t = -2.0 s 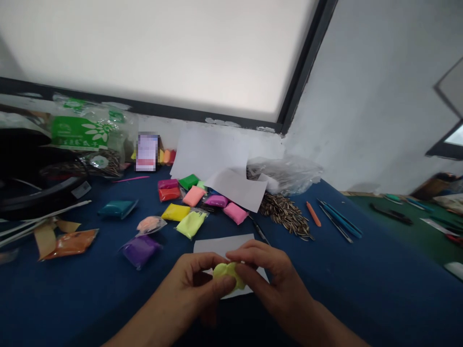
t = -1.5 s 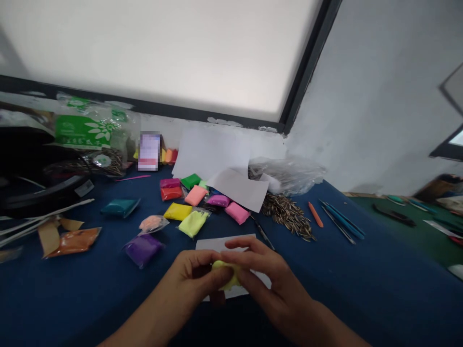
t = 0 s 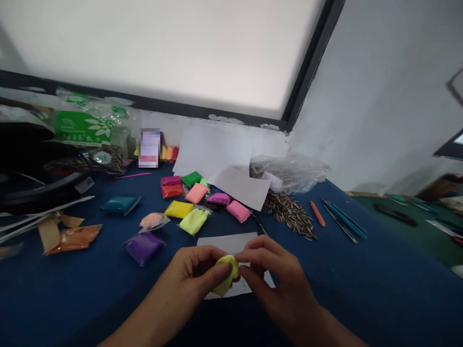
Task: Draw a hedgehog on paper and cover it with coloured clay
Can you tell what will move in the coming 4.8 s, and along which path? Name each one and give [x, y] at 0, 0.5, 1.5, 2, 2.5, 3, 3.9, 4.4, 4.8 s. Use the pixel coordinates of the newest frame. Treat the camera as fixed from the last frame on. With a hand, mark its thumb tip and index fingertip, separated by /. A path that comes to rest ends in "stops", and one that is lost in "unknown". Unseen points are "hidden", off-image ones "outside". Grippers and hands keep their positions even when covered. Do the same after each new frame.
flattened pale yellow clay piece: [226, 274] [224, 270] [221, 285] [226, 274] [227, 273] [231, 261] [200, 248] [182, 267] [186, 269]
packet of pale yellow clay: [194, 221] [194, 221] [194, 221] [194, 221] [194, 221] [194, 221] [194, 221] [193, 218] [209, 215]
left hand: [246, 259]/[240, 277] [242, 253]/[242, 265] [242, 259]/[235, 274] [248, 260]/[240, 284] [244, 280]/[240, 283] [244, 274]/[230, 271] [208, 233]/[208, 238] [210, 235]/[205, 235] [217, 227]/[208, 227]
right hand: [241, 266]/[232, 267] [245, 267]/[228, 239] [232, 267]/[237, 285] [236, 262]/[236, 262] [236, 267]/[232, 263] [231, 270]/[233, 273] [229, 246]/[230, 260] [198, 206]/[201, 200] [213, 209]/[217, 211]

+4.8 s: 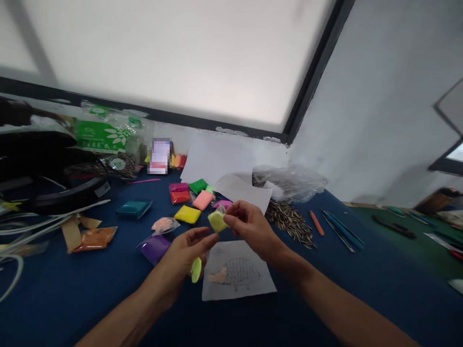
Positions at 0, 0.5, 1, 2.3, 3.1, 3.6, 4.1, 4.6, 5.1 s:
flattened pale yellow clay piece: [196, 270] [199, 283] [198, 287] [200, 291] [198, 287] [196, 281] [200, 288] [198, 286] [197, 293]
packet of pale yellow clay: [218, 221] [230, 247] [232, 250] [226, 256] [225, 252] [224, 245] [224, 253] [224, 251] [225, 259]
left hand: [225, 232]/[215, 232] [237, 240]/[231, 248] [237, 244]/[228, 256] [236, 252]/[230, 253] [235, 251]/[227, 246] [235, 240]/[226, 244] [233, 248]/[228, 243] [235, 247]/[228, 250] [237, 254]/[231, 255]
right hand: [221, 215]/[224, 217] [244, 232]/[246, 245] [245, 244]/[254, 245] [238, 265]/[233, 258] [249, 268]/[250, 271] [257, 236]/[259, 244] [241, 262]/[241, 253] [242, 261]/[236, 258] [242, 270]/[228, 264]

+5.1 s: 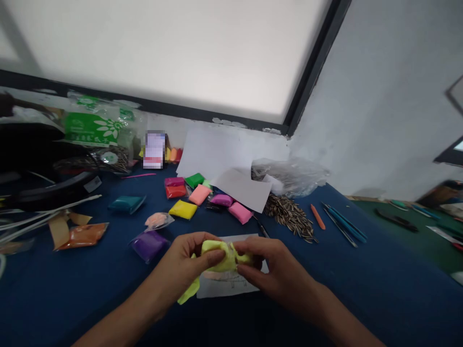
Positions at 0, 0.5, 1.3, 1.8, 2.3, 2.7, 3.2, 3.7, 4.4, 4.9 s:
flattened pale yellow clay piece: [190, 291] [193, 302] [190, 286] [190, 287] [183, 270] [179, 260] [185, 253] [225, 252] [227, 262] [227, 262]
packet of pale yellow clay: [219, 255] [220, 268] [217, 247] [219, 248] [212, 238] [209, 232] [211, 221] stops
left hand: [233, 250]/[227, 251] [240, 257]/[227, 268] [228, 234]/[222, 251] [230, 238]/[223, 254] unknown
right hand: [238, 267]/[224, 261] [237, 273]/[235, 274] [261, 236]/[262, 237] [232, 256]/[232, 255] [260, 231]/[254, 237] [242, 243]/[241, 241] [244, 235]/[248, 241] [236, 249]/[241, 255] [235, 258]/[237, 257] [246, 246]/[241, 245]

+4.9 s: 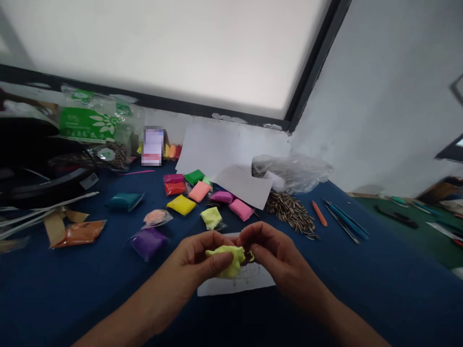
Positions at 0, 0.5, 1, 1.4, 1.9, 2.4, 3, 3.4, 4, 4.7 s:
flattened pale yellow clay piece: [229, 260] [229, 262] [230, 265] [224, 260] [228, 258] [235, 265] [236, 278] [237, 270] [233, 269] [231, 258]
left hand: [241, 248]/[237, 253] [241, 253]/[237, 232] [245, 253]/[243, 253] [241, 246]/[228, 247] [239, 266]/[229, 236] [249, 258]/[238, 269] [250, 280]/[237, 276] [249, 279]/[240, 291] [249, 290]/[240, 296] [239, 247]/[238, 256]
right hand: [247, 243]/[243, 242] [246, 237]/[240, 238] [234, 253]/[231, 248] [229, 263]/[232, 262] [236, 253]/[232, 244] [234, 255]/[230, 254] [231, 262]/[234, 271] [237, 249]/[231, 251] [232, 256]/[237, 269] [232, 264]/[239, 266]

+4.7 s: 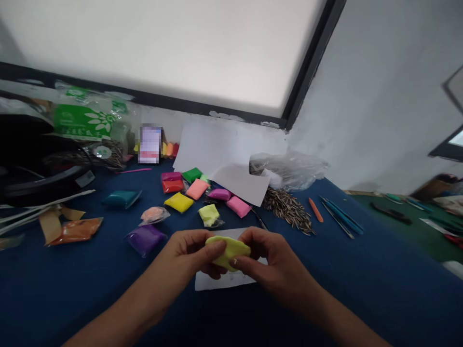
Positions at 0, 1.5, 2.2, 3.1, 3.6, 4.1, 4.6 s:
flattened pale yellow clay piece: [229, 252] [226, 253] [223, 264] [223, 259] [221, 265] [219, 259] [217, 258]
left hand: [237, 240]/[235, 250] [246, 266]/[242, 256] [243, 247]/[243, 257] [245, 249]/[235, 253] [240, 251]/[241, 262] [236, 237]/[234, 255] [236, 237]/[232, 253]
right hand: [229, 258]/[236, 259] [241, 242]/[241, 245] [232, 251]/[219, 249] [234, 252]/[230, 254] [236, 257]/[220, 244] [231, 253]/[230, 261] [231, 254]/[226, 271]

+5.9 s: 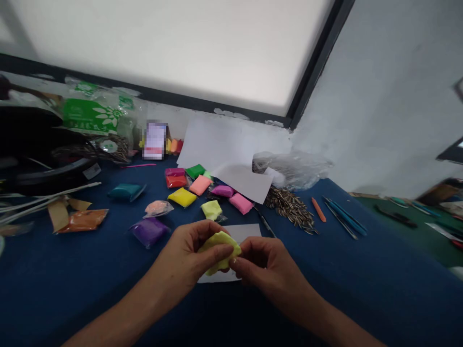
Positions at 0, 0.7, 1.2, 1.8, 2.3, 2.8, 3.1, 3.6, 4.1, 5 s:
flattened pale yellow clay piece: [221, 252] [220, 248] [232, 253] [238, 257] [240, 259] [243, 269] [245, 275] [242, 267] [245, 250] [246, 252]
left hand: [243, 243]/[233, 244] [237, 253]/[233, 220] [235, 262]/[232, 233] [239, 263]/[232, 269] [254, 256]/[239, 279] [253, 260]/[245, 283] [252, 273]/[249, 285] [252, 275]/[248, 268] [248, 227]/[250, 246] [263, 241]/[256, 231]
right hand: [223, 263]/[233, 270] [231, 248]/[229, 250] [235, 242]/[237, 244] [232, 251]/[235, 255] [231, 252]/[230, 242] [236, 246]/[227, 242] [237, 249]/[228, 251] [236, 245]/[232, 249] [245, 240]/[238, 241] [252, 233]/[247, 237]

